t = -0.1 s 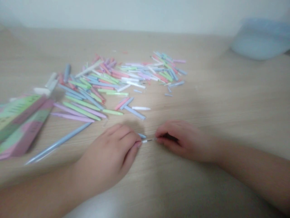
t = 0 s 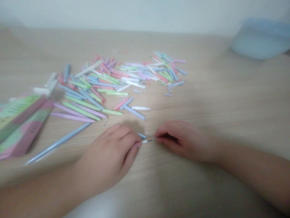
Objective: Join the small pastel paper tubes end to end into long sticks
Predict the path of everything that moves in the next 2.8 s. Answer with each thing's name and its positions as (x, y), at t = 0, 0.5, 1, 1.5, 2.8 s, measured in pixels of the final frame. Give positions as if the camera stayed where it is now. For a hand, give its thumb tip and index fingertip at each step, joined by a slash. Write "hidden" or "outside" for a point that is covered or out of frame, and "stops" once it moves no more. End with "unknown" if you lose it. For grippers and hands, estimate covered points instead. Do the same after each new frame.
blue tube with white inner tip: (143, 142) (147, 147) hidden hidden hidden
left hand: (140, 144)/(139, 146) (144, 149)/(143, 150) (147, 154)/(144, 155) (146, 158)/(140, 160) (150, 162)/(144, 159)
right hand: (158, 141)/(157, 141) (157, 151)/(155, 154) (155, 156)/(156, 161) (162, 120)/(159, 121) (136, 69)/(137, 64)

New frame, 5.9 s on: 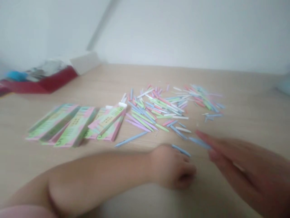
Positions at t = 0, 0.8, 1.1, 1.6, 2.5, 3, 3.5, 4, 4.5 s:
blue tapered tube: hidden (209, 156) (207, 161) (208, 163) (201, 165) (201, 163) (197, 164) (199, 165) (198, 163)
left hand: (192, 180)/(183, 176) (189, 166)/(190, 169) (187, 164)/(187, 168) (187, 163)/(186, 168) (177, 166)/(187, 158) (186, 162)/(188, 156) (186, 163)/(185, 163) stops

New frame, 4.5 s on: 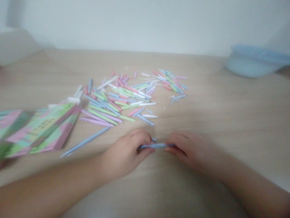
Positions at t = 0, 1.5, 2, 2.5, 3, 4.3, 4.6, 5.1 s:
blue tube with white inner tip: (146, 146) (153, 150) (147, 142) (105, 143) (76, 140) stops
blue tapered tube: (164, 145) (161, 147) (159, 139) (116, 138) hidden (98, 129) stops
bunch of pastel tubes: (171, 82) (171, 82) (171, 82) (171, 82) (171, 82) (170, 85) (165, 94) (165, 105)
left hand: (152, 148)/(148, 148) (151, 154)/(152, 149) (149, 145)/(147, 141) (106, 149)/(109, 142) (128, 138)/(129, 127) (152, 139)/(156, 122) stops
right hand: (167, 148)/(170, 152) (161, 148)/(166, 154) (164, 131)/(166, 138) (161, 133)/(162, 137) (159, 136)/(160, 137) (165, 80)/(164, 78) (157, 87)/(155, 87) (155, 96)/(151, 94)

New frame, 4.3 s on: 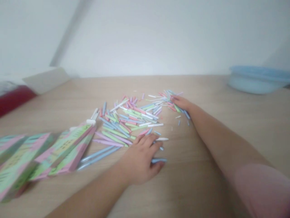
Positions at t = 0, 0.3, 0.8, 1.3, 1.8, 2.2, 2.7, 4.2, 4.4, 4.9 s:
bunch of pastel tubes: (176, 104) (172, 113) (172, 124) (173, 124) (173, 139) (172, 136) (163, 131) (169, 128) stops
left hand: (162, 163)/(165, 145) (162, 163)/(165, 145) (163, 162)/(165, 145) (163, 162)/(165, 146) (163, 162)/(164, 145) (162, 162)/(164, 146) (161, 156)/(154, 149) (151, 144)/(154, 140) (152, 145)/(155, 136) (155, 144)/(152, 144)
right hand: (170, 100)/(169, 98) (164, 107)/(162, 106) (163, 116)/(158, 114) (163, 107)/(163, 104) (160, 123)/(155, 122) (185, 173)/(183, 137) (164, 144)/(157, 127) (160, 149)/(154, 149) (160, 150)/(156, 150) (162, 143)/(158, 144)

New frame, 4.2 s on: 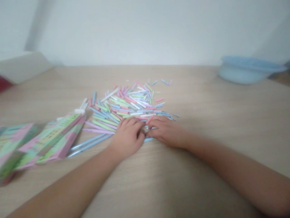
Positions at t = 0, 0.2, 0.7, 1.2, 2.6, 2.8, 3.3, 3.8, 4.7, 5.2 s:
white tapered tube: (149, 127) (149, 127) (149, 127) (149, 127) (149, 127) (149, 127) (149, 127) (155, 139) hidden hidden
left hand: (142, 131)/(145, 127) (144, 132)/(147, 124) (147, 131)/(144, 131) (148, 131)/(146, 127) (142, 125)/(144, 126) (143, 126)/(145, 127) (143, 126)/(145, 128) (144, 126)/(147, 126) stops
right hand: (151, 135)/(146, 136) (151, 136)/(148, 137) (153, 130)/(149, 131) (151, 130)/(149, 132) (155, 125)/(151, 127) (154, 127)/(152, 128) (158, 122)/(151, 122) (157, 137)/(153, 142) (155, 129)/(153, 130) (155, 130)/(153, 131)

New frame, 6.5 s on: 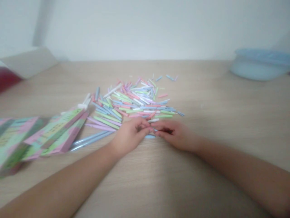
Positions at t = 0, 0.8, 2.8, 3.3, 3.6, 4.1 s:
blue tube: (150, 137) (150, 137) (150, 137) (150, 137) (150, 137) (155, 151)
white tapered tube: hidden hidden (153, 125) (156, 130) (154, 128) (154, 123)
left hand: (151, 129)/(150, 130) (151, 129)/(157, 130) (137, 109)/(136, 103) (151, 113)/(150, 112) (149, 112)/(149, 112) (152, 149)/(148, 151)
right hand: (155, 133)/(148, 129) (156, 136)/(151, 125) (159, 124)/(154, 125) (159, 124)/(154, 125) (158, 123)/(153, 124) (159, 121)/(154, 120)

